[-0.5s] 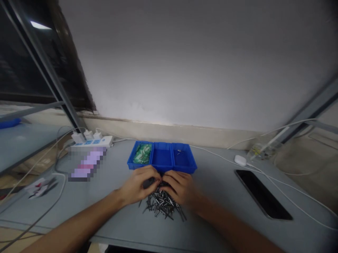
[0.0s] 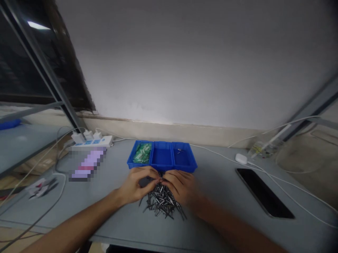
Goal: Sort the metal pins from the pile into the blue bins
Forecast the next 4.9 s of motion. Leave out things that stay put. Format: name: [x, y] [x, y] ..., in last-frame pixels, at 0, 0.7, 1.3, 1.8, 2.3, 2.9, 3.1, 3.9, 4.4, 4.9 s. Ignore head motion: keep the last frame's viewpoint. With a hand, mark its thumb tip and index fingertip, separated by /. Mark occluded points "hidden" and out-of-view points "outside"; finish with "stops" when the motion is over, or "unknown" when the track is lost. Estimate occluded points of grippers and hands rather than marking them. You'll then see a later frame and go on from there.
left hand: [157, 181]/[160, 182] [159, 182]/[161, 182] [160, 181]/[161, 183] [161, 179]/[161, 181] [162, 188]/[159, 187] [161, 188]/[161, 188] [162, 185]/[161, 184] [160, 181]/[161, 183] stops
right hand: [164, 180]/[162, 180] [166, 180]/[164, 184] [168, 179]/[163, 183] [171, 176]/[169, 180] [187, 153]/[186, 146] [165, 184]/[167, 186] [168, 181]/[168, 187] [166, 181]/[165, 184] stops

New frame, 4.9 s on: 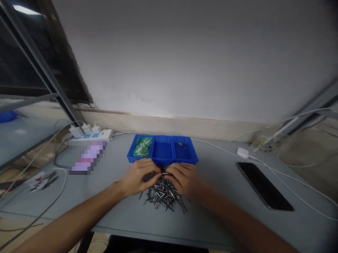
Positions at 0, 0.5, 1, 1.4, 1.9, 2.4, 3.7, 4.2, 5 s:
right hand: [165, 174]/[167, 176] [170, 168]/[171, 174] [168, 171]/[169, 176] [165, 175]/[164, 176] [168, 169]/[170, 174] [172, 167]/[171, 171] [169, 179]/[168, 183] [169, 174]/[168, 176] [167, 175]/[167, 176]

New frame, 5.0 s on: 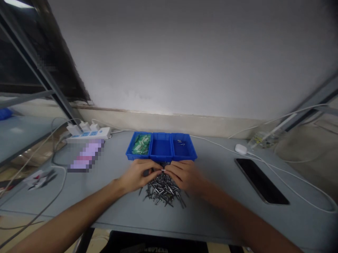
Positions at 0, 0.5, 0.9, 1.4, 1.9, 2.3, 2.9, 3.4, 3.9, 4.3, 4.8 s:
small silver metal pin: [163, 170] [165, 165] [163, 171] [162, 170] [163, 165] [163, 168] [169, 165] hidden hidden hidden hidden
small silver metal pin: hidden hidden hidden hidden hidden hidden hidden hidden hidden [163, 167] [161, 174]
left hand: [161, 172]/[163, 170] [159, 167]/[160, 167] [159, 172]/[161, 173] [160, 171]/[161, 173] [157, 167]/[159, 168] [158, 169]/[160, 170] [157, 168]/[159, 168] [158, 170]/[159, 170] [156, 172]/[156, 173] [158, 168]/[160, 166] [160, 174]/[162, 175]
right hand: [166, 171]/[166, 173] [173, 166]/[169, 168] [166, 171]/[166, 174] [166, 170]/[165, 173] [168, 166]/[169, 168] [168, 169]/[168, 173] [174, 163]/[173, 166] [171, 165]/[170, 166] [166, 173]/[165, 172] [168, 170]/[168, 172] [162, 176]/[166, 177]

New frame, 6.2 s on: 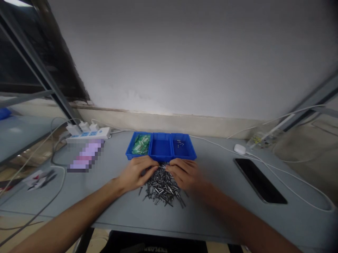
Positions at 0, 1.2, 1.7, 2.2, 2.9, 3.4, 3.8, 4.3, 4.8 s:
small silver metal pin: hidden hidden hidden [163, 180] [162, 167] [162, 170] [163, 172] [162, 174] [163, 168]
left hand: [157, 168]/[160, 168] [160, 177]/[162, 176] [160, 184]/[163, 180] [160, 182]/[162, 181] [157, 169]/[158, 170] [157, 173]/[159, 174] [159, 175]/[160, 176] [159, 175]/[160, 175] [159, 170]/[159, 170]
right hand: [170, 168]/[167, 170] [188, 146]/[186, 142] [168, 190]/[172, 186] [169, 182]/[171, 186] [168, 169]/[169, 170] [166, 170]/[169, 177] [168, 170]/[167, 178] [162, 174]/[164, 176] [170, 167]/[165, 170]

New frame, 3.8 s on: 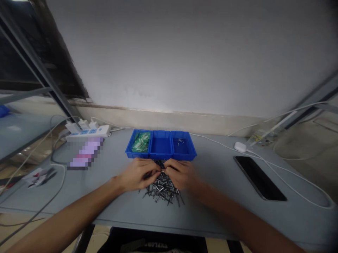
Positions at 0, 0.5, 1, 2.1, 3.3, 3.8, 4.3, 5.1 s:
small silver metal pin: hidden hidden hidden hidden [162, 171] [162, 168] [175, 157] hidden
left hand: [159, 173]/[160, 174] [159, 172]/[160, 173] [159, 168]/[159, 168] [158, 171]/[161, 171] [159, 173]/[160, 175] [158, 171]/[160, 172] [156, 166]/[158, 169] [157, 167]/[159, 167]
right hand: [168, 168]/[167, 175] [162, 172]/[164, 174] [170, 165]/[164, 168] [172, 169]/[173, 168] [164, 170]/[169, 176] [166, 167]/[163, 170] [180, 156]/[177, 160] [170, 169]/[164, 166]

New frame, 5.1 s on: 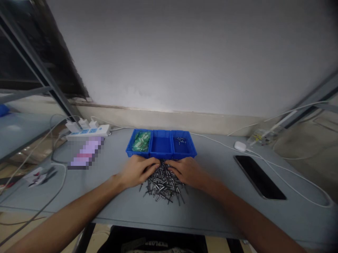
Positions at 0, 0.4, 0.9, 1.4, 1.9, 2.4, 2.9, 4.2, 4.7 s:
right hand: [170, 168]/[164, 166] [169, 167]/[167, 168] [166, 168]/[164, 169] [163, 170]/[166, 173] [172, 162]/[170, 168] [164, 170]/[168, 174] [171, 164]/[169, 167] [170, 168]/[171, 170] [165, 171]/[166, 174]

